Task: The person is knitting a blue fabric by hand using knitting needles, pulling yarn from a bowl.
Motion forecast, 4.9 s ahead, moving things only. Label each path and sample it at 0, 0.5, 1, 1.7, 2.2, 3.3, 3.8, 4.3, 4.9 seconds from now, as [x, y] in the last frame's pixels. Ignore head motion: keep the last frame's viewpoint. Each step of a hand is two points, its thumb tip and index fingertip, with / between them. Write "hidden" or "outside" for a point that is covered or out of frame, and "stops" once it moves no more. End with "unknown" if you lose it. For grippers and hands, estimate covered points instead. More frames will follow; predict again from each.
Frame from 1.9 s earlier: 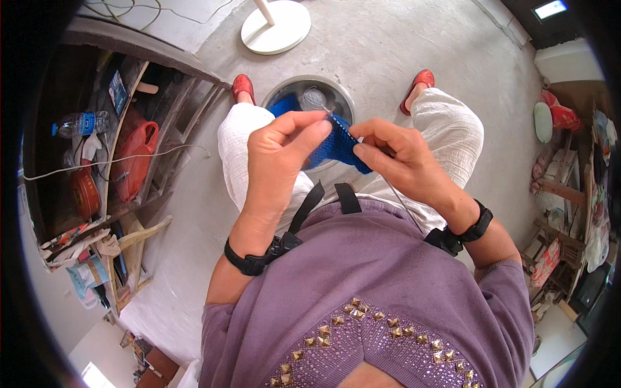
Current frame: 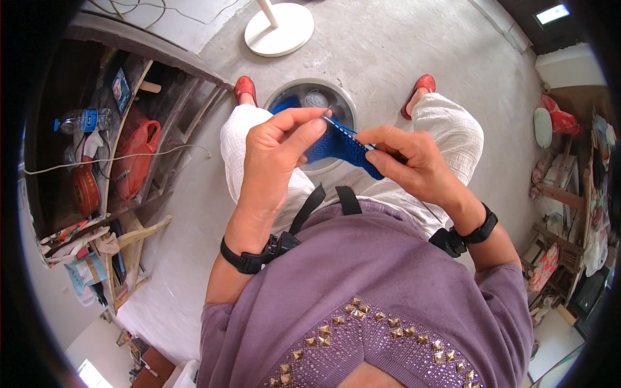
left hand: [320, 123]/[327, 114] [328, 129]/[332, 122] [329, 132]/[332, 126] [324, 125]/[329, 119] [319, 121]/[324, 113] [333, 134]/[338, 128] [323, 124]/[327, 119] [328, 130]/[333, 122] [324, 125]/[326, 118]
right hand: [371, 157]/[360, 141] [360, 156]/[355, 136] [353, 156]/[353, 115] [371, 159]/[358, 138] [372, 156]/[360, 142] [340, 158]/[337, 112] [372, 157]/[360, 138] [368, 150]/[359, 132] [367, 156]/[359, 140]

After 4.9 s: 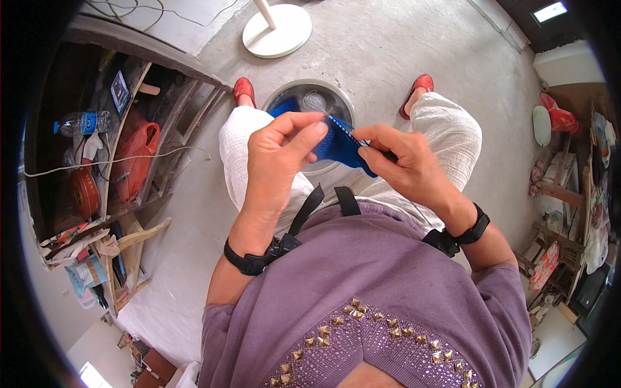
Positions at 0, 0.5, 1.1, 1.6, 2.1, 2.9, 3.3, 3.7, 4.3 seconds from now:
blue knitting on metal needles: [341, 145] [346, 141] [329, 141] [327, 140] [334, 142] [343, 140] [338, 149] [336, 144] [348, 143]
left hand: [320, 125]/[323, 118] [331, 136]/[336, 130] [322, 127]/[325, 119] [317, 123]/[320, 116] [314, 122]/[317, 115] [321, 128]/[328, 116] [315, 125]/[319, 111] [315, 121]/[316, 111] [334, 131]/[338, 127]
right hand: [364, 155]/[356, 140] [338, 159]/[336, 113] [357, 155]/[345, 131] [351, 154]/[340, 124] [373, 156]/[352, 133] [370, 147]/[356, 133] [370, 157]/[356, 145] [366, 159]/[355, 144] [335, 161]/[334, 113]

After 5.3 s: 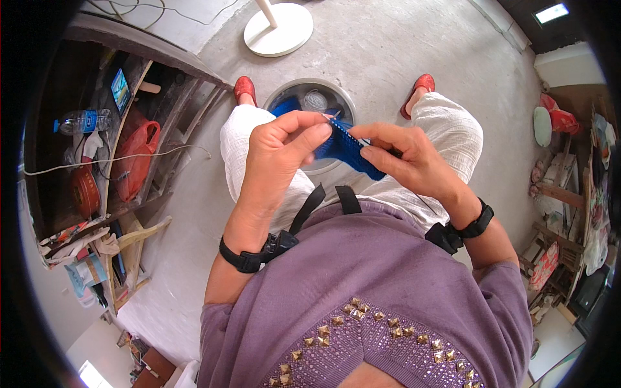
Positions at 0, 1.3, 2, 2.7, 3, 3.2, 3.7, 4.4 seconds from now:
blue knitting on metal needles: [343, 146] [340, 141] [338, 140] [342, 146] [349, 138] [349, 135] [351, 135] [344, 142]
left hand: [326, 126]/[330, 122] [324, 130]/[326, 120] [325, 128]/[328, 123] [322, 127]/[326, 120] [321, 135]/[333, 117] [321, 134]/[333, 116] [321, 125]/[328, 113] [320, 121]/[322, 111]
right hand: [367, 152]/[351, 136] [356, 153]/[351, 133] [357, 160]/[351, 134] [369, 159]/[352, 141] [371, 145]/[357, 131] [372, 146]/[359, 130] [373, 149]/[361, 134] [365, 159]/[354, 144]

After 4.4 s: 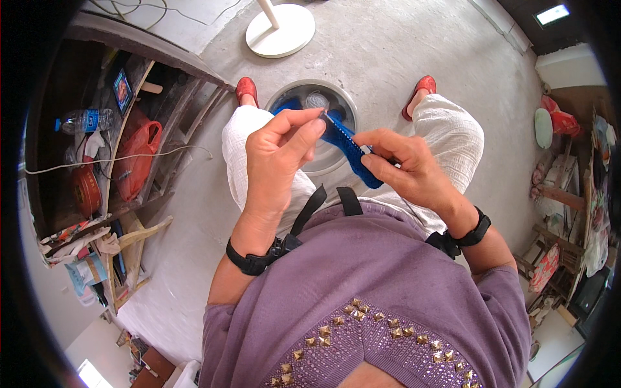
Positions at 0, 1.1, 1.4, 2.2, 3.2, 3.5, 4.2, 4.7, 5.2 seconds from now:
blue knitting on metal needles: [345, 144] [345, 139] [338, 137] [372, 92] [332, 144] [333, 142] [332, 143] [323, 115] [334, 102]
left hand: [322, 123]/[324, 113] [328, 132]/[331, 126] [323, 128]/[326, 121] [266, 113]/[274, 95] [257, 187]/[263, 172] [238, 185]/[245, 172] [221, 178]/[228, 173] [215, 131]/[231, 129] [247, 109]/[262, 107]
right hand: [366, 161]/[355, 146] [347, 156]/[351, 106] [352, 156]/[346, 126] [391, 141]/[356, 117] [345, 205]/[319, 190] [292, 190]/[274, 175] [260, 195]/[259, 184] [280, 184]/[287, 181] [281, 162]/[288, 169]

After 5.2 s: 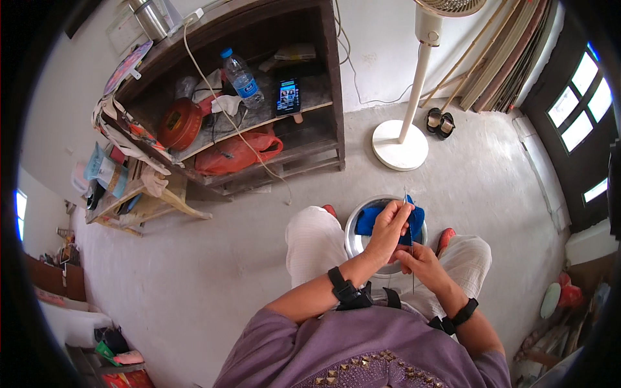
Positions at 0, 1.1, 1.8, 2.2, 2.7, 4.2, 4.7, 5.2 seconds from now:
blue knitting on metal needles: [412, 226] [383, 251] [383, 251] [383, 251] [383, 251] [379, 257] [385, 244] [422, 224]
left hand: [408, 205]/[414, 210] [295, 117]/[293, 113] [276, 99]/[283, 82] [276, 98]/[277, 86] [369, 175]/[368, 172] [368, 239]/[360, 248] [378, 232]/[374, 232] [412, 200]/[408, 206]
right hand: [400, 251]/[398, 258] [311, 224]/[303, 198] [292, 158]/[289, 143] [297, 183]/[289, 163] [389, 225]/[380, 220] [453, 205]/[445, 208] [456, 201]/[447, 206] [460, 197]/[451, 197]

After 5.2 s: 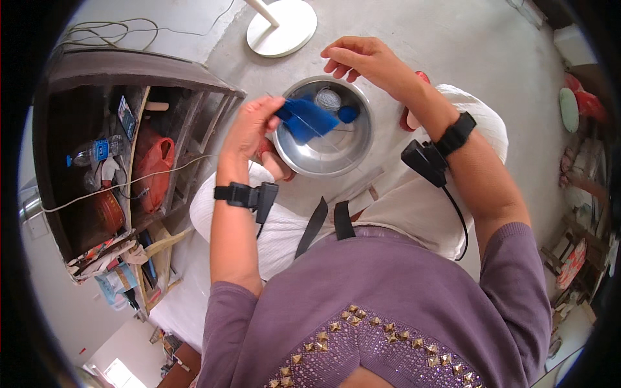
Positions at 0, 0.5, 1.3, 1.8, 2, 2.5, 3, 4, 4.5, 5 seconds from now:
blue knitting on metal needles: [310, 119] [290, 101] [286, 91] [283, 87] [280, 99] [287, 94] [289, 86] [284, 91] [285, 88] [293, 85]
left hand: [281, 99]/[279, 110] [264, 70]/[271, 82] [267, 69]/[270, 75] [261, 68]/[265, 73] [256, 66]/[263, 69] [263, 69]/[274, 71] [258, 74]/[269, 67] [252, 71]/[260, 63] [256, 70]/[264, 64] [265, 72]/[274, 69]
right hand: [330, 52]/[324, 58] [272, 57]/[272, 69] [283, 58]/[289, 66] [283, 101]/[297, 92] [285, 92]/[294, 92] [283, 85]/[291, 86] [288, 77]/[291, 79] [287, 82]/[283, 87] [285, 83]/[286, 85] [295, 71]/[299, 75]

